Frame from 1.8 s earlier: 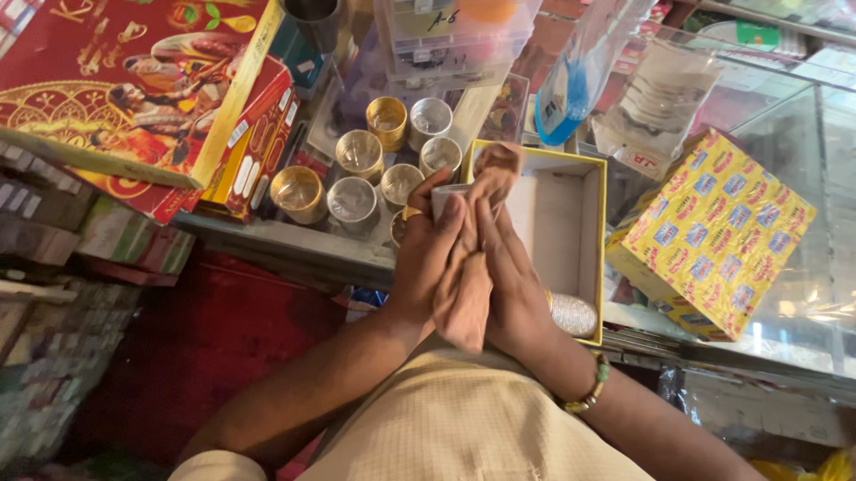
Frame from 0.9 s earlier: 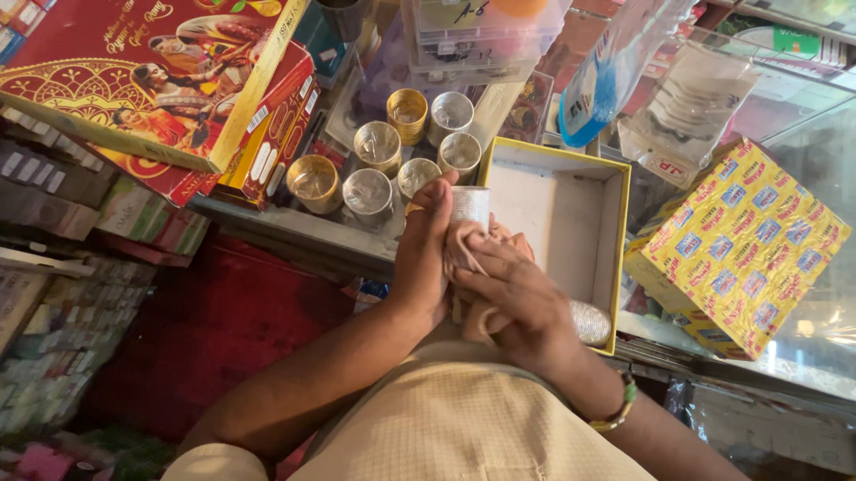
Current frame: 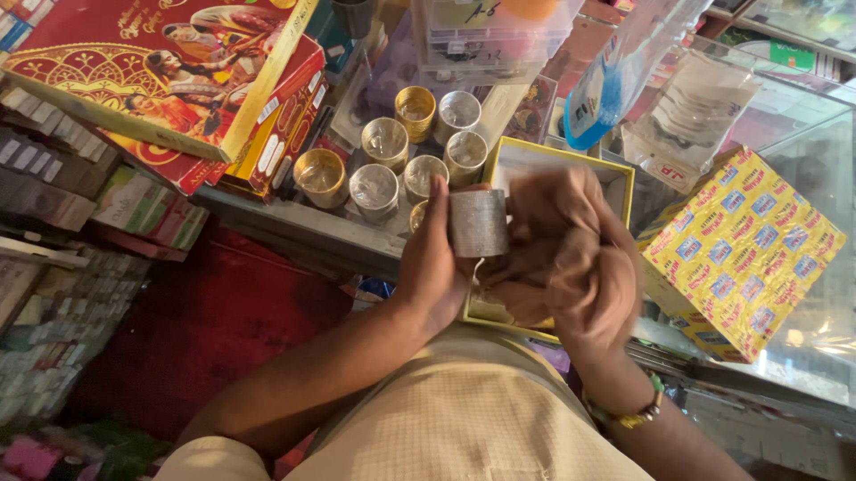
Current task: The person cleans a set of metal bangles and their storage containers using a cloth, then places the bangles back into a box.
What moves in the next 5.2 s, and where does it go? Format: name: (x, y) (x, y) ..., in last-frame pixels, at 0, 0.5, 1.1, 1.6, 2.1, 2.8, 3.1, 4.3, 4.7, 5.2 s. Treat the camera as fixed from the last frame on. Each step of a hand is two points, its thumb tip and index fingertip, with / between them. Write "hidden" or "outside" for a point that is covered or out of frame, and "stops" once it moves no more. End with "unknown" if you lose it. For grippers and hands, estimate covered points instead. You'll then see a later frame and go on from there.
brown cloth: (559, 247) (544, 280) (491, 283) (452, 265) (481, 274) (566, 249) (622, 207) (526, 241) (542, 272) (666, 276)
silver bangle stack: (477, 223) (471, 232) (448, 225) (433, 222) (455, 232) (496, 234) (489, 232) (479, 222) (517, 145) (529, 104)
left hand: (433, 182)/(490, 188) (425, 187)/(471, 191) (383, 174)/(442, 184) (405, 175)/(457, 185) (405, 176)/(466, 195) (480, 291)/(494, 195) (480, 262)/(475, 197) (444, 209)/(469, 198) (503, 178)/(509, 114) (520, 116)/(530, 83)
right hand: (559, 226)/(547, 206) (562, 283)/(544, 249) (517, 317)/(507, 262) (462, 308)/(464, 246) (492, 299)/(498, 216) (483, 270)/(504, 197) (600, 214)/(545, 181) (500, 278)/(523, 235) (590, 256)/(569, 230) (737, 262)/(719, 226)

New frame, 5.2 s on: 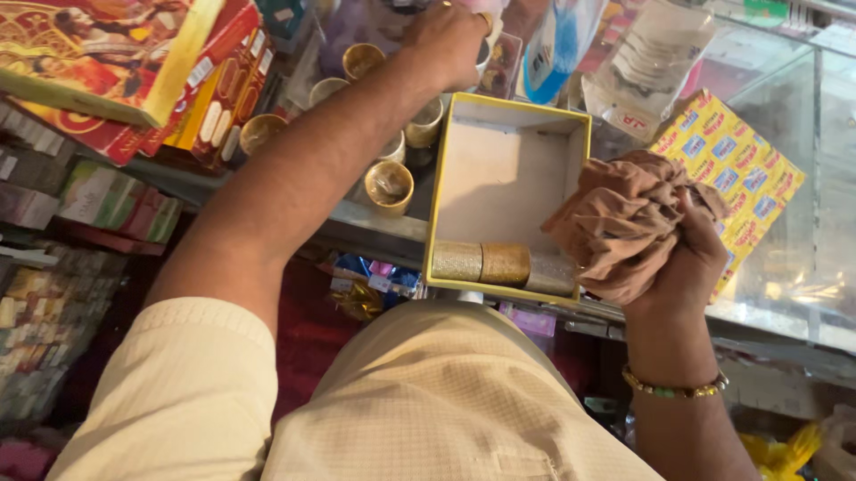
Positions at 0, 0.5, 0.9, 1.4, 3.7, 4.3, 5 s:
brown cloth: (626, 220) (629, 219) (644, 188) (534, 174) (502, 234) (483, 214) (679, 212)
deep gold bangle stack: (504, 263) (511, 266) (512, 184) hidden (482, 190) (507, 95) (520, 47)
left hand: (476, 71)/(483, 33) (503, 294)/(494, 247) (515, 214)/(509, 172) (497, 221)/(509, 173) (481, 236)/(465, 208) (486, 233)/(502, 191) (522, 74)/(524, 8)
right hand: (693, 199)/(675, 164) (714, 199)/(665, 176) (753, 203)/(675, 165) (568, 182)/(556, 156) (543, 176)/(491, 176) (476, 261)/(505, 202) (717, 200)/(700, 169)

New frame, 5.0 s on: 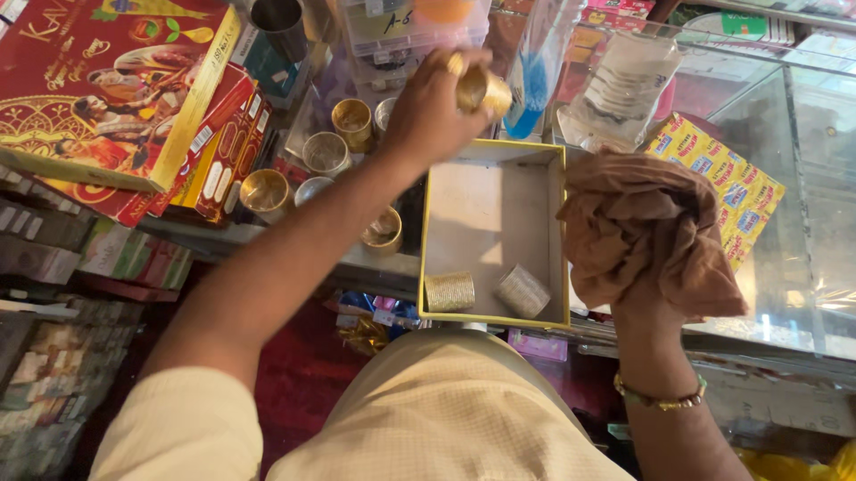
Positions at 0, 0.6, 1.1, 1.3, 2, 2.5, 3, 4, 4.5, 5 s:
brown cloth: (646, 230) (623, 250) (614, 245) (622, 240) (646, 245) (515, 228) (557, 230) (532, 236) (502, 244) (535, 220)
deep gold bangle stack: (483, 92) (496, 103) (482, 113) stops
pale gold bangle stack: (449, 291) (449, 291) (449, 291) (449, 291) (506, 215) (525, 286) (478, 229) (485, 256) (475, 244) (462, 230)
blue spray bottle: (538, 69) (549, 72) (574, 60) stops
left hand: (492, 113)/(487, 56) (489, 116)/(494, 103) (490, 220)/(482, 205) (446, 306)/(447, 266) (491, 245)/(492, 195) (498, 270)/(523, 213) (462, 207)/(494, 185) (481, 284)/(470, 264) (449, 261)/(444, 248) (459, 263)/(447, 247)
right hand: (678, 216)/(661, 189) (637, 228)/(640, 202) (627, 227)/(621, 217) (651, 210)/(639, 203) (640, 254)/(611, 210) (522, 259)/(542, 208) (529, 258)/(535, 226) (532, 259)/(524, 249) (503, 307)/(511, 278) (504, 289)/(506, 224)

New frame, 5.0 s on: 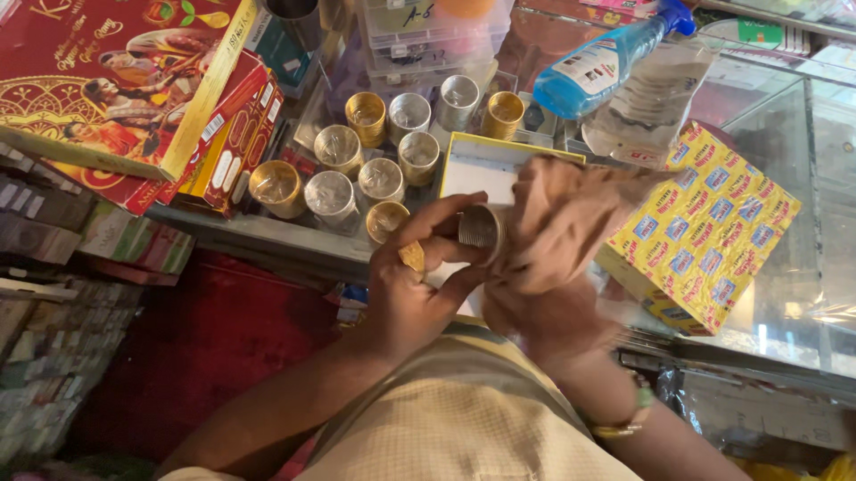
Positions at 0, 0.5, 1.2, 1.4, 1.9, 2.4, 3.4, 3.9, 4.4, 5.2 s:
brown cloth: (562, 227) (581, 230) (570, 206) (549, 236) (537, 238) (531, 339) (531, 279) (546, 285) (710, 236) (450, 234)
pale gold bangle stack: (487, 234) (481, 209) (519, 234) (502, 236) (492, 230) (500, 314) (429, 165) (388, 81) (382, 91) (382, 91)
silver bangle stack: (537, 299) (537, 299) (537, 299) (537, 299) (537, 299) (537, 299) (537, 299) (537, 299) (537, 299) (411, 247)
left hand: (481, 267)/(471, 250) (469, 248)/(451, 237) (470, 268)/(476, 240) (502, 269)/(494, 247) (479, 265)/(471, 251) (477, 323)/(498, 275) (411, 202)/(393, 189) (396, 100)/(380, 90) (490, 248)/(502, 216) (446, 266)/(428, 210)
right hand: (526, 295)/(531, 230) (585, 252)/(571, 228) (545, 224)/(530, 208) (535, 228)/(533, 217) (516, 225)/(508, 202) (509, 280)/(499, 270) (559, 223)/(533, 231) (575, 228)/(550, 225) (684, 227)/(660, 217) (454, 251)/(451, 210)

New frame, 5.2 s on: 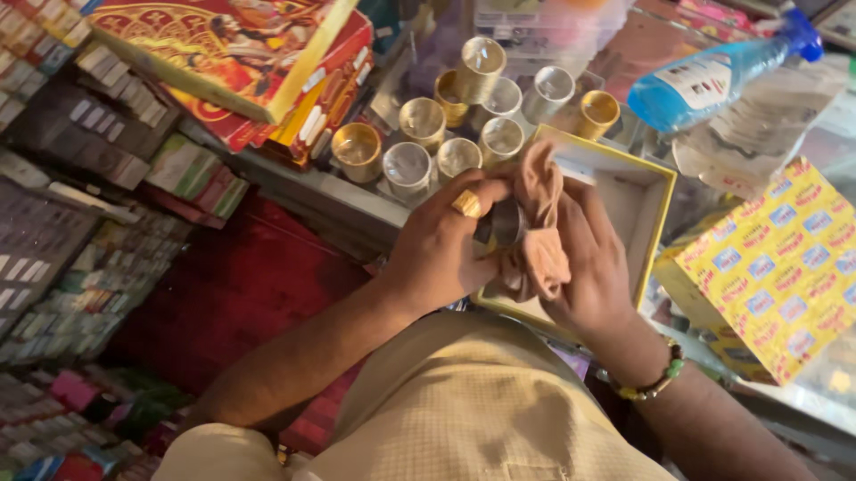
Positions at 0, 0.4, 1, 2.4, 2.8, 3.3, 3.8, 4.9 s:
brown cloth: (538, 224) (560, 224) (471, 240) (603, 275) (704, 232) (629, 245) (559, 284) (679, 307)
silver bangle stack: (506, 230) (465, 237) hidden (583, 290) (570, 204) (587, 199) (565, 181) (645, 66)
left hand: (521, 256)/(517, 196) (474, 260)/(472, 209) (509, 287)/(522, 235) (555, 300)/(599, 265) (546, 238)/(540, 169) (542, 215)/(559, 196) (550, 215)/(539, 159) (548, 246)/(544, 209)
right hand: (539, 242)/(543, 201) (523, 219)/(511, 192) (509, 248)/(527, 206) (572, 275)/(587, 206) (667, 215)/(675, 185) (669, 236)/(639, 169) (570, 278)/(568, 247) (652, 297)/(662, 301)

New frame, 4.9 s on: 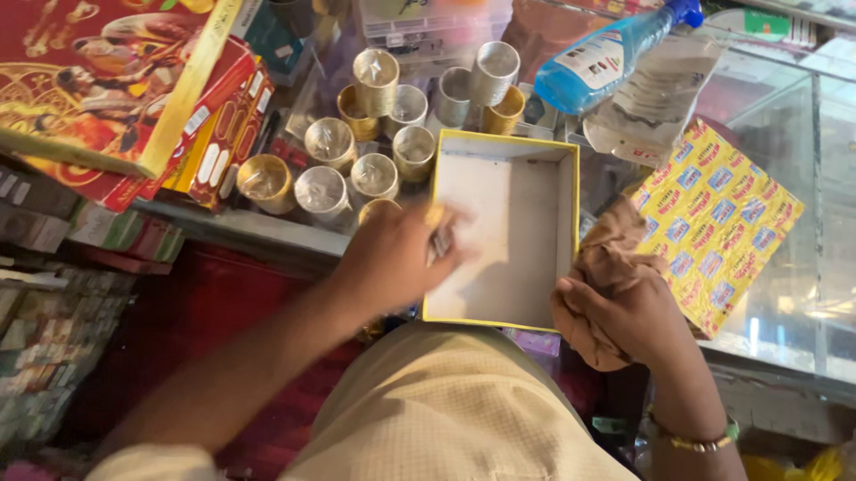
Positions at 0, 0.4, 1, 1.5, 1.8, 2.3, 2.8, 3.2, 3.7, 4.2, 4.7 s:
brown cloth: (605, 283) (658, 314) (639, 231) (637, 132) (517, 273) (559, 198) (582, 130) (518, 253) (530, 195) (609, 133) (536, 222)
open yellow box with white interior: (503, 230) (559, 226) (543, 199) (569, 181) (535, 194) (542, 198) (544, 201) (499, 182) (512, 206) (552, 205) (559, 194)
left hand: (469, 250)/(460, 214) (482, 320)/(437, 236) (490, 219)/(451, 150) (515, 268)/(502, 200) (475, 230)/(450, 168) (492, 240)/(466, 174) (492, 246)/(466, 177) (442, 230)/(409, 162) (459, 247)/(435, 180) (495, 251)/(480, 184) (457, 226)/(443, 159)
right hand: (578, 279)/(591, 280) (624, 294)/(633, 299) (662, 235)/(679, 182) (530, 167)/(541, 139) (533, 282)/(513, 261) (499, 184)/(514, 139) (541, 152)/(568, 112) (530, 281)/(507, 271) (531, 218)/(543, 177) (518, 175)/(550, 135) (528, 244)/(542, 262)

